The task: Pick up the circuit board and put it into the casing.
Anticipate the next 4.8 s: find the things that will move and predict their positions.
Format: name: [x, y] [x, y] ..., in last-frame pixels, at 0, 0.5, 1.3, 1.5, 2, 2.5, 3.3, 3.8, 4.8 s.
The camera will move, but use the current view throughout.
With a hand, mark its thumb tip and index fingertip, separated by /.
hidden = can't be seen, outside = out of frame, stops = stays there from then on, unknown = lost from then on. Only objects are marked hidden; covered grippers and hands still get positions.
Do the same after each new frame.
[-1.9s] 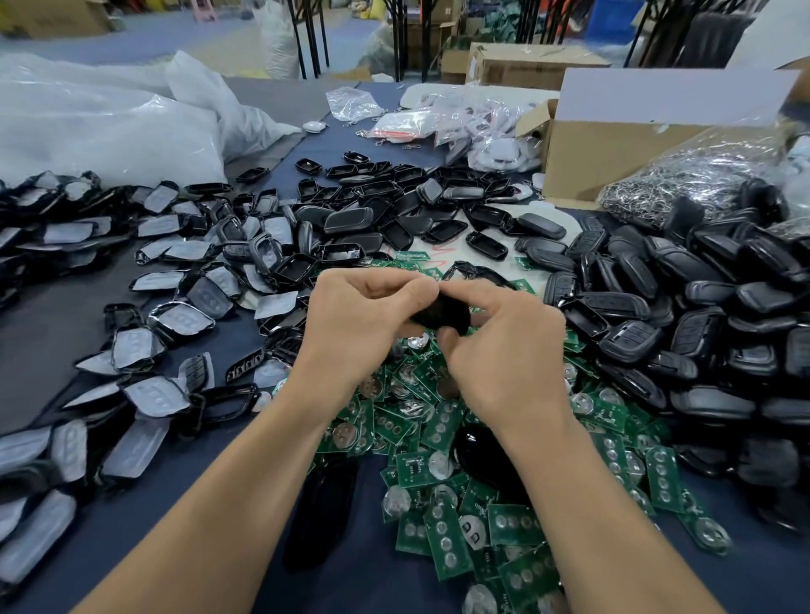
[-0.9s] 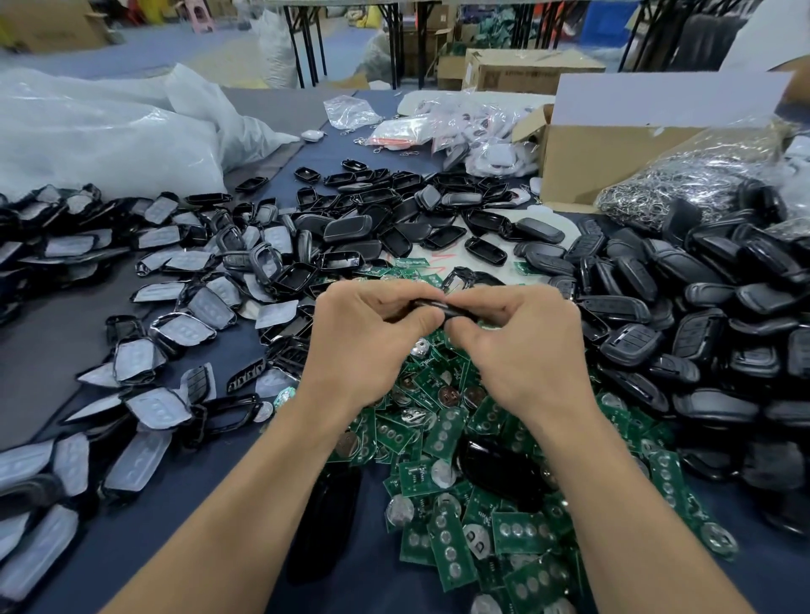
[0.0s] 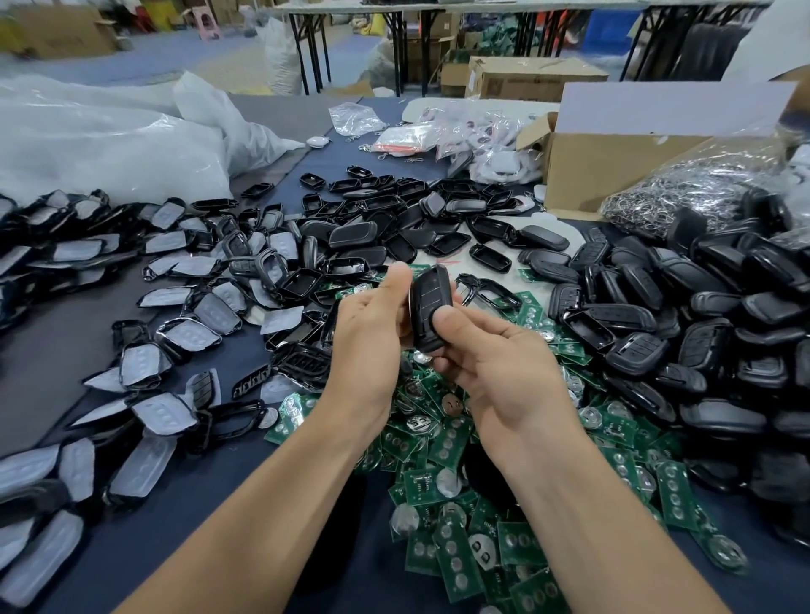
black key fob casing: hidden hidden hidden hidden hidden hidden [372, 273] [445, 309] [440, 341]
green circuit board: hidden hidden hidden hidden hidden hidden [395, 256] [491, 297] [475, 318]
left hand: [402, 261]/[451, 293] [422, 278]/[445, 314] [323, 254]/[358, 257] [317, 258]/[342, 256] [338, 282]/[355, 258] [417, 311]/[433, 294] [362, 292]/[371, 244] [425, 307]/[437, 283] [437, 304]/[460, 300]
right hand: [426, 320]/[423, 314] [432, 319]/[427, 314] [447, 303]/[439, 271] [442, 309]/[425, 255] [450, 296]/[432, 286] [461, 251]/[449, 270] [396, 248]/[387, 257] [499, 298]/[486, 277] [487, 315]/[486, 308]

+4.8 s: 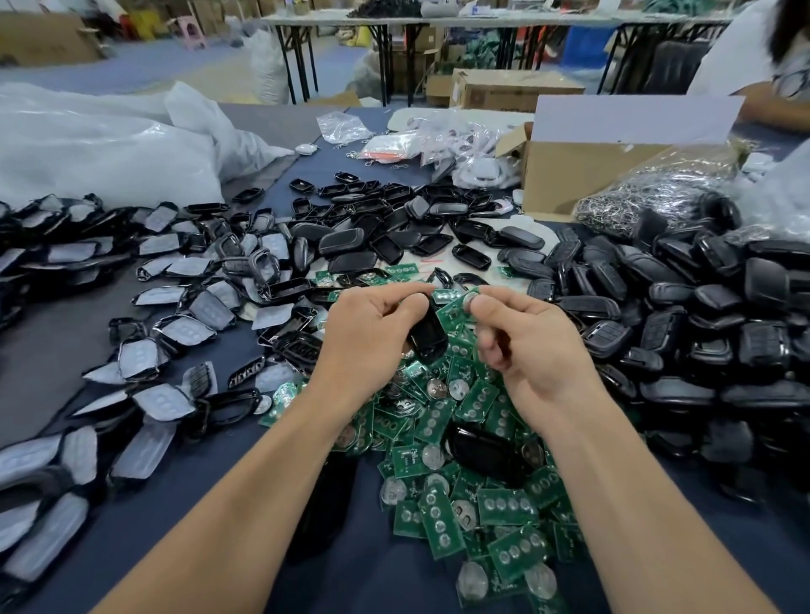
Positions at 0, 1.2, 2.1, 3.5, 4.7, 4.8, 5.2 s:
black key fob casing: [425, 329] [447, 291] [439, 303] [308, 238] [109, 359] [145, 337] [237, 292]
green circuit board: [457, 308] [457, 310] [446, 312] [310, 237] [111, 359] [146, 334] [239, 291]
black key fob cover with grey button pad: [211, 310] [211, 310] [211, 310] [211, 310] [218, 331] [227, 319] [316, 293]
left hand: [422, 295]/[442, 291] [428, 306]/[447, 276] [424, 326]/[443, 298] [328, 253]/[320, 223] [136, 373]/[121, 359] [169, 345]/[159, 334] [247, 302]/[242, 294]
right hand: [468, 304]/[467, 298] [467, 314]/[480, 308] [463, 305]/[464, 298] [387, 312]/[369, 291] [210, 328]/[204, 309] [225, 326]/[215, 321] [308, 292]/[312, 289]

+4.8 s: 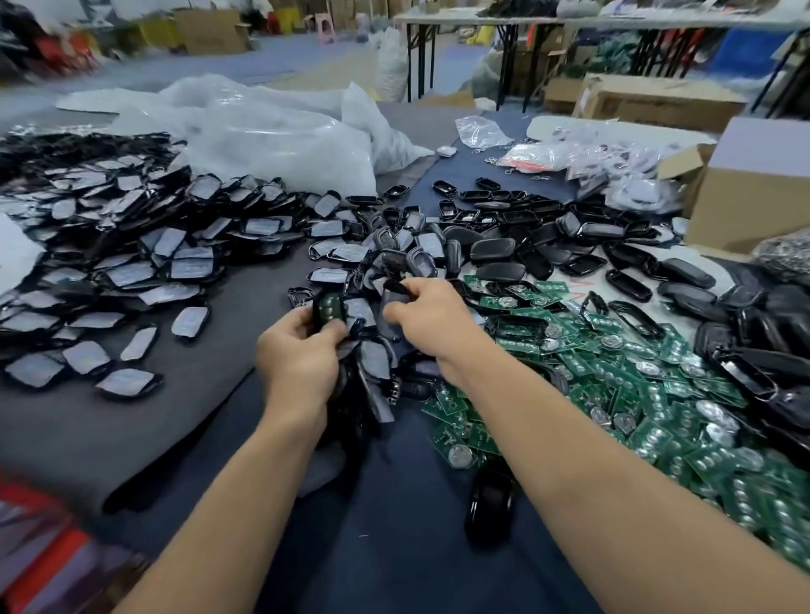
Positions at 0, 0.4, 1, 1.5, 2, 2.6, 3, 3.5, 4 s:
black key fob casing: [328, 311] [406, 285] [553, 311] [553, 324] [558, 327] [545, 308] [560, 317] [568, 323] [568, 336]
green circuit board: [329, 309] [407, 284] [554, 310] [554, 324] [557, 331] [546, 310] [562, 320] hidden hidden
black key fob cover with grey button pad: [394, 308] [485, 299] [594, 331] [593, 336] [597, 346] [594, 336] [588, 326] [583, 327] [578, 335]
left hand: [342, 322]/[341, 311] [409, 295]/[412, 288] [567, 332]/[577, 305] [565, 329]/[582, 314] [569, 326]/[601, 304] [547, 295]/[581, 292] [560, 307]/[581, 286] [563, 335]/[581, 284] [567, 366]/[574, 311]
right hand: [392, 314]/[386, 308] [477, 297]/[483, 296] [585, 331]/[590, 327] [582, 340]/[589, 340] [623, 319]/[582, 354] [598, 355]/[565, 339] [577, 350]/[571, 323] [577, 352]/[578, 319] [578, 359]/[575, 317]

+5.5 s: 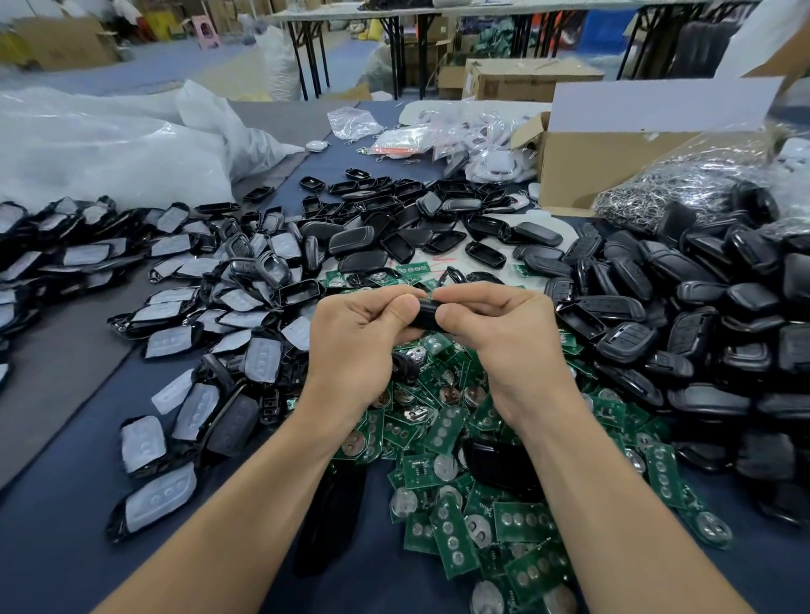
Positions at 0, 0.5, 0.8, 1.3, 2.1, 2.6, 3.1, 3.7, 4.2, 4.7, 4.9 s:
black key fob casing: [425, 317] [427, 311] [427, 307] [402, 313] hidden hidden hidden hidden hidden hidden hidden
black key fob cover with grey button pad: [428, 309] [431, 305] [433, 302] [407, 308] hidden hidden hidden hidden hidden hidden hidden
black key fob casing: hidden hidden hidden hidden hidden hidden [410, 299] [368, 301] [391, 305] stops
green circuit board: hidden hidden hidden hidden hidden hidden hidden [420, 306] [418, 319] [446, 297] [441, 297]
left hand: [411, 297]/[432, 289] [421, 305]/[433, 294] [413, 282]/[432, 276] [393, 269]/[426, 288] [345, 294]/[349, 271] [364, 303]/[367, 294] [408, 306]/[420, 270] [358, 281]/[357, 266] [383, 290]/[381, 270] stops
right hand: [436, 314]/[434, 297] [426, 321]/[412, 295] [437, 306]/[434, 293] [407, 315]/[401, 305] [442, 278]/[416, 258] [421, 259]/[399, 260] [416, 316]/[419, 299] [439, 296]/[430, 325] [405, 323]/[414, 301] [431, 299]/[437, 322] [425, 301]/[433, 324]

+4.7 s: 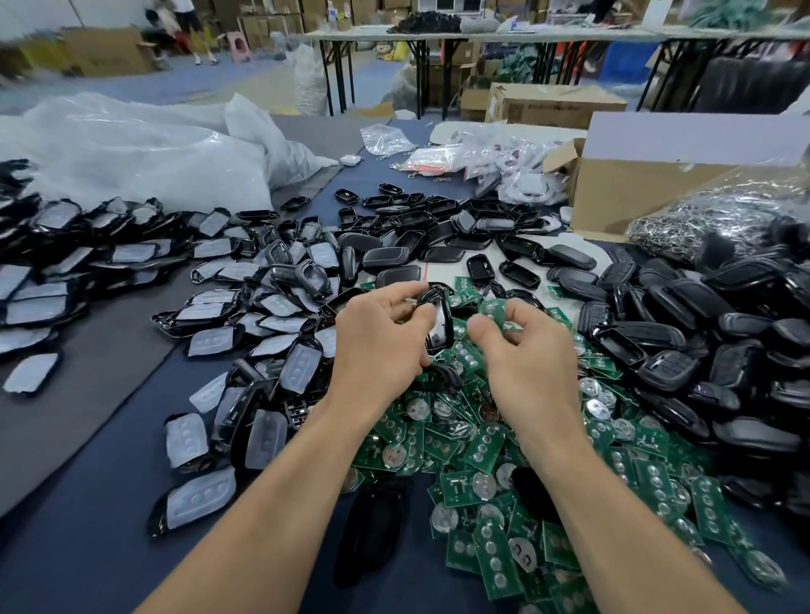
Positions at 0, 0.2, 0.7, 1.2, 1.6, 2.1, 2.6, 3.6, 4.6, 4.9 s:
black key fob casing: [437, 318] [436, 317] [438, 314] [438, 309] [448, 315] [455, 306] [458, 310] [463, 316] [239, 240] [280, 251]
green circuit board: [491, 314] [486, 314] [513, 318] [470, 317] [468, 307] [465, 317] [468, 320] [466, 322] [238, 237] [281, 247]
black key fob cover with grey button pad: hidden hidden hidden hidden hidden hidden hidden hidden [300, 368] [398, 334]
left hand: [427, 305]/[422, 279] [425, 309]/[418, 280] [416, 301]/[420, 288] [425, 297]/[431, 297] [441, 322]/[440, 288] [440, 317]/[439, 300] [451, 324]/[447, 303] [448, 323]/[453, 307] [261, 256]/[255, 250] [294, 266]/[294, 265]
right hand: [475, 315]/[481, 339] [471, 317]/[475, 340] [483, 317]/[489, 307] [469, 309]/[484, 300] [486, 304]/[485, 314] [478, 309]/[478, 315] [483, 311]/[483, 326] [466, 323]/[466, 325] [303, 360]/[306, 335] [398, 337]/[395, 320]

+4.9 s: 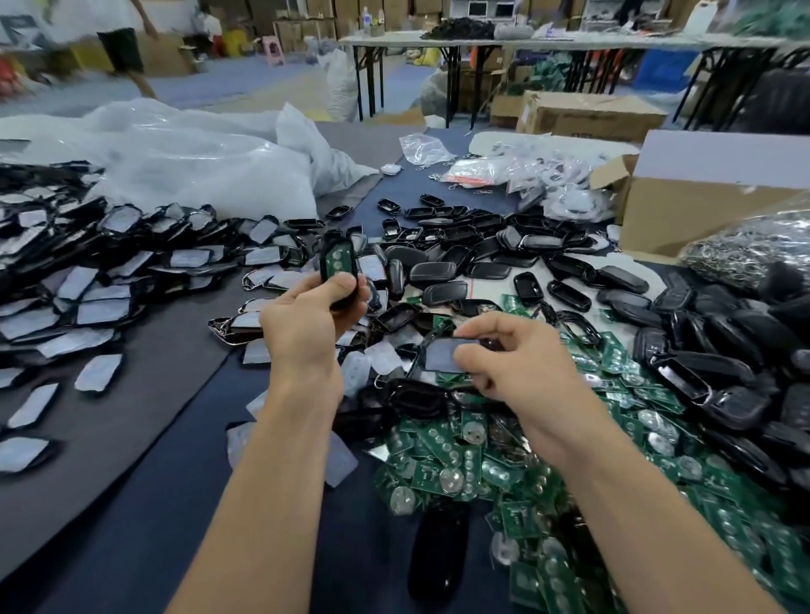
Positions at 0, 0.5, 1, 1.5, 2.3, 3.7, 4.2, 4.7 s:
black key fob casing: [338, 267] [484, 333] [475, 326] [491, 328] [490, 344] [478, 350] [478, 342] [490, 347]
green circuit board: [339, 263] [485, 332] [477, 321] [491, 328] [491, 340] [480, 347] [479, 339] [490, 345]
black key fob cover with grey button pad: [453, 356] [502, 375] [516, 351] [525, 346] [516, 354] [524, 341] [534, 340] [512, 346]
left hand: [349, 283]/[350, 281] [484, 358]/[477, 358] [487, 338]/[501, 335] [492, 328]/[513, 318] [498, 333]/[513, 318] [486, 346]/[493, 338] [481, 341]/[490, 331] [494, 345]/[505, 325]
right hand: [452, 359]/[452, 342] [505, 378]/[508, 362] [511, 374]/[512, 332] [529, 364]/[523, 332] [512, 356]/[511, 332] [505, 381]/[520, 325] [525, 358]/[539, 321] [499, 377]/[519, 339]

